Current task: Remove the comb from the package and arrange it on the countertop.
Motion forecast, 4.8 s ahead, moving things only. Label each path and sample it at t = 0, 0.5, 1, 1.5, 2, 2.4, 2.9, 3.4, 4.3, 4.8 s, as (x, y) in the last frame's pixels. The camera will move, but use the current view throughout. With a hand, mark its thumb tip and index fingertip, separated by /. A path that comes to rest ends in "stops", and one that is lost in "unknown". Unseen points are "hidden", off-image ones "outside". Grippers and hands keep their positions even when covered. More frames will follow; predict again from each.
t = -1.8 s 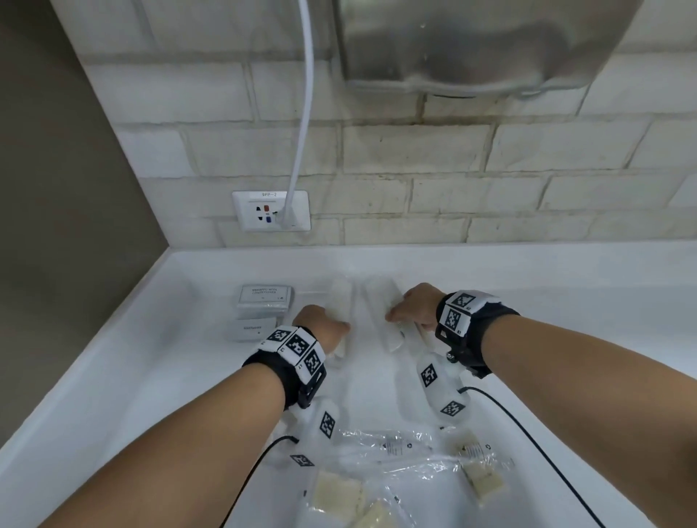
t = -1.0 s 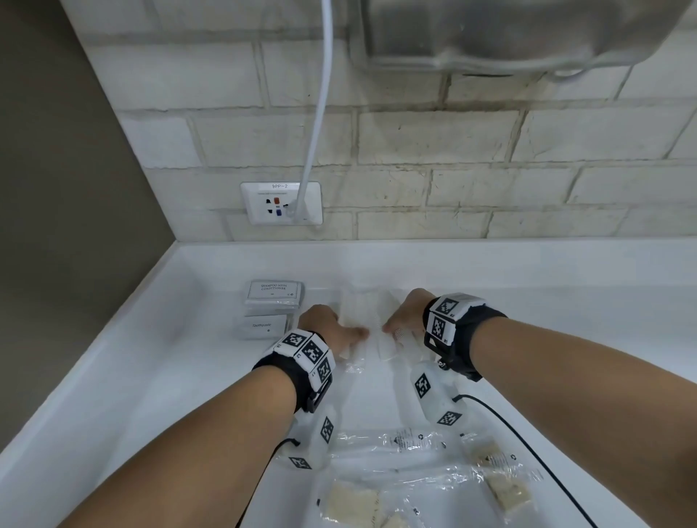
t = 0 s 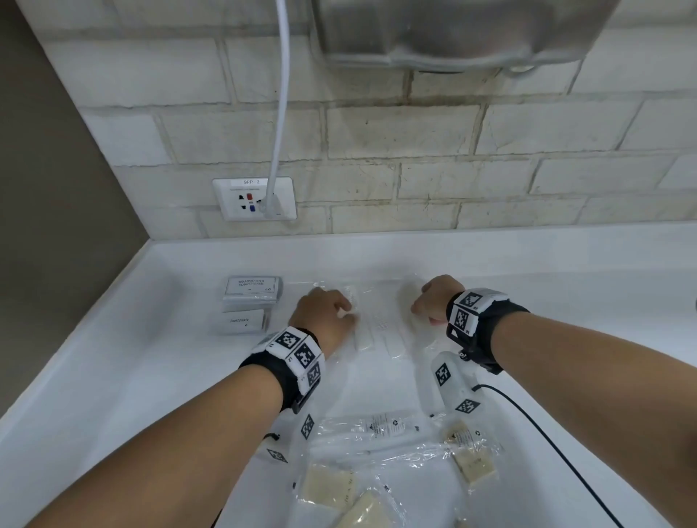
white comb in clear wrapper: (327, 316) (322, 312) (317, 309) (302, 305) hidden hidden hidden hidden hidden hidden
white comb in clear wrapper: (363, 321) (356, 297) (334, 316) (319, 313) (331, 319) (326, 322) (320, 323) (309, 322) (310, 324) hidden
white comb in clear wrapper: (412, 310) (412, 302) hidden hidden hidden hidden hidden (378, 298) (378, 298) (387, 307)
left hand: (355, 311)/(350, 306) (378, 336)/(363, 320) (324, 330)/(301, 334) (305, 337)/(293, 317) (320, 346)/(305, 327) (317, 344)/(319, 325) (310, 358)/(308, 327) (291, 350)/(299, 325) (286, 355)/(298, 322) (353, 359)/(356, 317)
right hand: (414, 308)/(421, 305) (410, 318)/(416, 301) (344, 318)/(343, 314) (331, 331)/(339, 321) (339, 334)/(354, 337) (337, 346)/(339, 323) (333, 355)/(324, 324) (322, 361)/(317, 324) (324, 365)/(324, 329) (393, 365)/(380, 319)

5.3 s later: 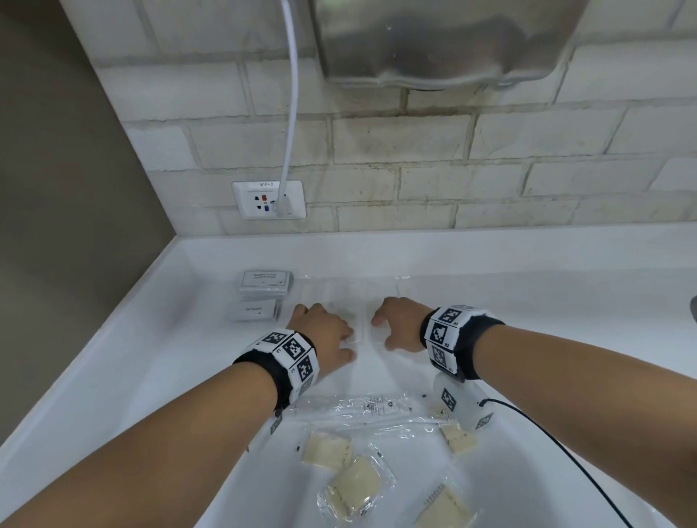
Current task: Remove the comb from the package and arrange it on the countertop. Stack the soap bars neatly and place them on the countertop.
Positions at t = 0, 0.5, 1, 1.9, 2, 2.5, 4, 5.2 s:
white comb in clear wrapper: (383, 296) (383, 296) (384, 297) (404, 305) (407, 305) (398, 303) (374, 305) (374, 305)
left hand: (355, 349)/(343, 347) (354, 337)/(344, 329) (352, 334)/(338, 341) (370, 332)/(372, 306) (379, 337)/(379, 314) (375, 343)/(372, 336) (312, 361)/(301, 328) (324, 396)/(314, 401)
right hand: (388, 341)/(375, 317) (384, 334)/(378, 305) (381, 337)/(387, 321) (414, 315)/(404, 298) (422, 326)/(411, 304) (402, 335)/(396, 309) (332, 363)/(319, 326) (335, 418)/(351, 405)

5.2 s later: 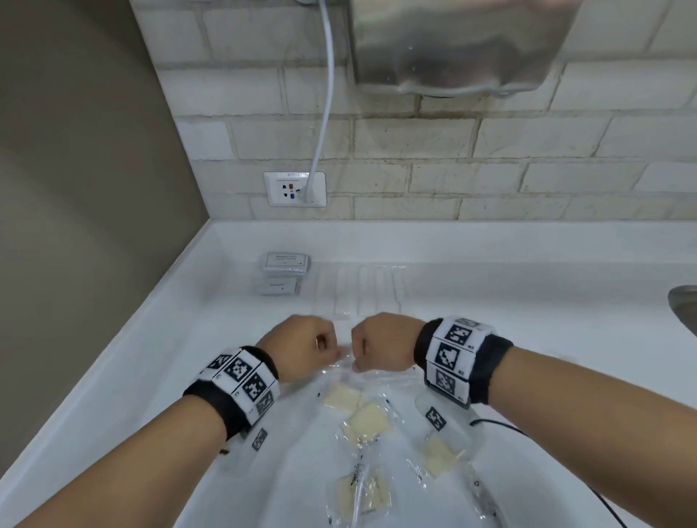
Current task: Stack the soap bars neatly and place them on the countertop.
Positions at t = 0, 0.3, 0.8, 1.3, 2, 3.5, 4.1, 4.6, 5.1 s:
wrapped cream soap bar: (343, 397) (335, 398) (334, 411) (348, 369) (339, 395) (365, 441) (383, 407) (380, 367) (393, 352)
wrapped cream soap bar: (367, 422) (361, 425) (390, 446) (383, 380) (345, 399) (367, 444) (384, 408) (381, 368) (394, 353)
wrapped cream soap bar: (363, 494) (363, 494) (363, 494) (363, 494) (363, 494) (376, 481) (404, 429) hidden hidden
wrapped cream soap bar: (438, 455) (438, 455) (438, 455) (438, 455) (438, 455) (428, 447) (431, 403) (428, 372) (429, 353)
left hand: (342, 350)/(333, 353) (337, 407)/(341, 387) (331, 432)/(329, 393) (359, 389)/(356, 370) (341, 407)/(342, 388) (379, 513)/(366, 424) (427, 454)/(395, 413) (417, 393)/(396, 374) (427, 378)/(411, 359)
right hand: (351, 365)/(364, 359) (371, 438)/(357, 413) (395, 462)/(389, 430) (388, 376)/(391, 363) (379, 440)/(374, 418) (445, 494)/(442, 431) (452, 419)/(431, 379) (437, 371)/(442, 377) (433, 359)/(427, 337)

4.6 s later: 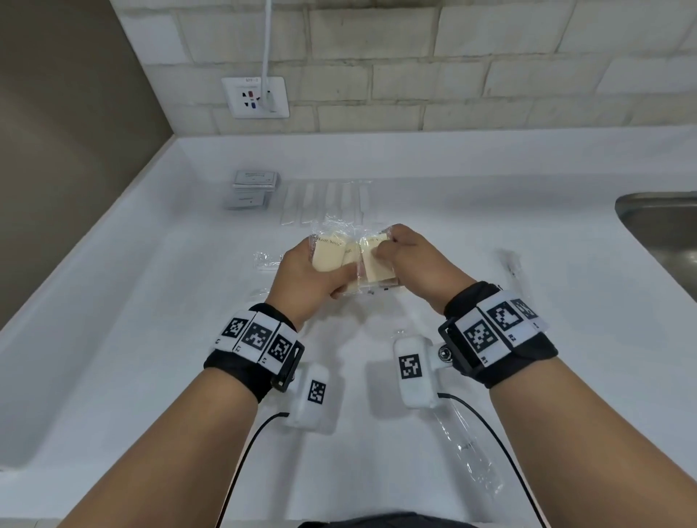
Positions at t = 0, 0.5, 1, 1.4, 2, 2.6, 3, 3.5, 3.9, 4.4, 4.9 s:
wrapped cream soap bar: (331, 254) (341, 238) (339, 226) (354, 234) (348, 257) (343, 262) (344, 261) (326, 263) (310, 262) (328, 307) (316, 332)
wrapped cream soap bar: (332, 255) (343, 239) (341, 227) (354, 234) (348, 257) (343, 262) (344, 261) (326, 263) (310, 262) (328, 307) (316, 332)
wrapped cream soap bar: (376, 259) (377, 237) (370, 224) (360, 235) (347, 253) (342, 249) (345, 248) (322, 250) hidden hidden hidden
wrapped cream soap bar: (402, 278) (402, 278) (402, 278) (402, 278) (401, 279) (397, 270) (395, 264) (380, 210) (320, 251) hidden hidden
left hand: (359, 269)/(343, 256) (366, 253)/(355, 241) (354, 187)/(360, 216) (365, 198)/(384, 221) (363, 240)/(364, 242) (329, 209)/(363, 250) (325, 206)/(363, 243) (294, 210)/(342, 245) (281, 203)/(339, 240) (326, 327)/(322, 305) (319, 353)/(313, 323)
right hand: (376, 249)/(379, 252) (372, 238)/(371, 223) (369, 223)/(391, 211) (360, 227)/(368, 224) (409, 276)/(409, 251) (376, 281)/(378, 280) (392, 285)/(410, 272) (381, 222)/(387, 206) (325, 259)/(336, 238) (336, 331)/(329, 298) (331, 353)/(333, 336)

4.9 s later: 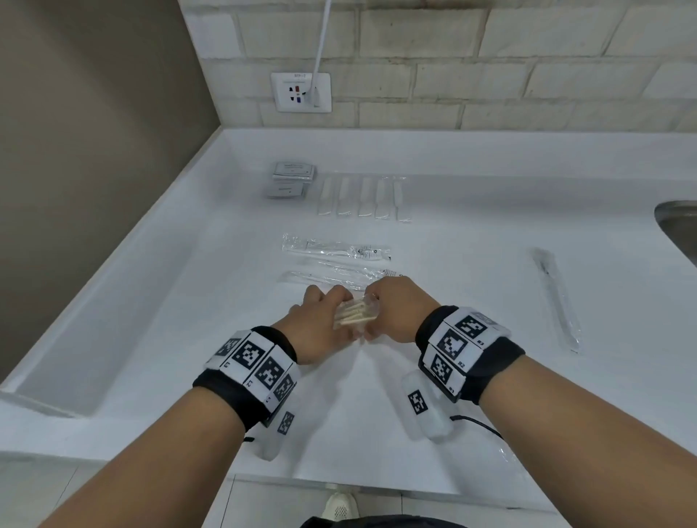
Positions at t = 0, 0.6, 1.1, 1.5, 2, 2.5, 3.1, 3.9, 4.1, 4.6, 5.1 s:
wrapped cream soap bar: (356, 314) (355, 311) (359, 318) (352, 315) (351, 309) (356, 315) (360, 310) (360, 312) (364, 290) (446, 205) (566, 168)
wrapped cream soap bar: (356, 314) (355, 311) (359, 318) (352, 315) (351, 309) (356, 315) (360, 310) (360, 312) (364, 290) (446, 205) (566, 168)
left hand: (359, 333)/(352, 305) (354, 327)/(348, 308) (350, 327)/(344, 304) (336, 328)/(342, 305) (357, 328)/(336, 301) (354, 328)/(349, 303) (350, 321)/(344, 301) (350, 323)/(347, 301) (354, 298)/(348, 279) (438, 211)/(420, 192) (562, 172)/(548, 179)
right hand: (368, 334)/(373, 317) (367, 327)/(356, 299) (373, 322)/(362, 299) (363, 341)/(356, 306) (369, 325)/(364, 307) (370, 318)/(363, 307) (369, 326)/(365, 303) (367, 329)/(366, 309) (371, 309)/(373, 290) (454, 223)/(467, 200) (564, 191)/(561, 159)

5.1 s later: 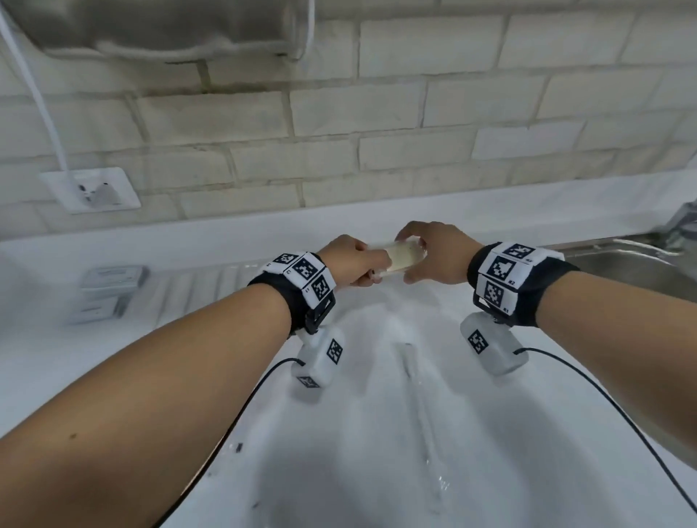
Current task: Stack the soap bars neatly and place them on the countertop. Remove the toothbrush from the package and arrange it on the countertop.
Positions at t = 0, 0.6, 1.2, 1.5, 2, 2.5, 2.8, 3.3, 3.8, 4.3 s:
wrapped cream soap bar: (400, 256) (403, 244) (410, 241) (410, 240) (409, 240) (406, 246) stops
wrapped cream soap bar: (400, 256) (403, 244) (410, 241) (410, 240) (409, 240) (406, 246) stops
toothbrush in clear wrapper: (421, 425) (421, 425) (421, 425) (421, 425) (421, 425) (421, 425) (421, 425) (388, 482) (321, 505) (248, 449)
left hand: (392, 264)/(383, 269) (396, 245)/(384, 247) (411, 241)/(392, 251) (403, 254)/(391, 247) (404, 253)/(390, 247) (386, 263)/(367, 249) (343, 409)/(304, 385) outside outside/(247, 501) (123, 430)/(118, 422)
right hand: (404, 281)/(397, 241) (408, 261)/(416, 233) (416, 255)/(423, 244) (420, 253)/(426, 244) (420, 252)/(424, 245) (411, 270)/(424, 241) (386, 397)/(421, 376) (379, 505)/(387, 470) outside (254, 482)/(253, 502)

